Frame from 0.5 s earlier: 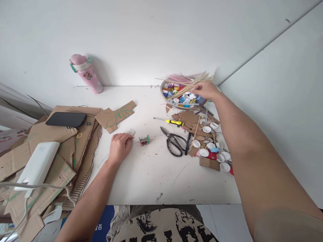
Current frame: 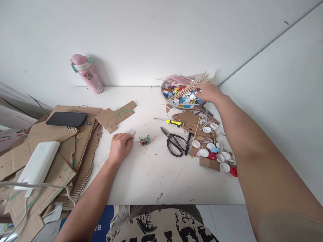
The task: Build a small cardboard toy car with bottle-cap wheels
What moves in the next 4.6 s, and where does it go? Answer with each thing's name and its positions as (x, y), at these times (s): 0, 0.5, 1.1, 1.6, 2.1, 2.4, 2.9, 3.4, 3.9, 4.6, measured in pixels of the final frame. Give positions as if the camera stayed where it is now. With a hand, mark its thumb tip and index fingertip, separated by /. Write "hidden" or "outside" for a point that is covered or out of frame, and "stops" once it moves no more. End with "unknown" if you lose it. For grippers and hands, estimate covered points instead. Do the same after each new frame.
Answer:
white bottle cap: hidden hidden hidden hidden (189, 95) (189, 97) (159, 148) (125, 108) (139, 121) (149, 135)
left hand: (127, 138)/(133, 140) (127, 138)/(132, 140) (128, 138)/(132, 141) (127, 138)/(132, 140) (128, 138)/(133, 140) (127, 137)/(132, 137) (159, 153)/(162, 142) (122, 110)/(122, 102) (143, 123)/(139, 116) (155, 142)/(148, 130)
right hand: (192, 96)/(189, 94) (185, 99)/(182, 96) (190, 98)/(187, 96) (185, 95)/(183, 93) (184, 95)/(190, 96) (182, 98)/(196, 99) (154, 154)/(163, 149) (153, 153)/(153, 158) (162, 141)/(161, 141) (163, 141)/(171, 126)

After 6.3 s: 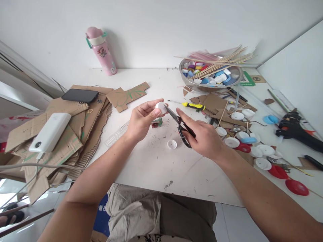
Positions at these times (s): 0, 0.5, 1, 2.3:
left hand: (162, 108)/(161, 102) (159, 101)/(162, 101) (156, 98)/(161, 102) (158, 101)/(163, 105)
right hand: (180, 127)/(171, 110) (183, 127)/(178, 111) (184, 129)/(174, 107) (174, 134)/(165, 113)

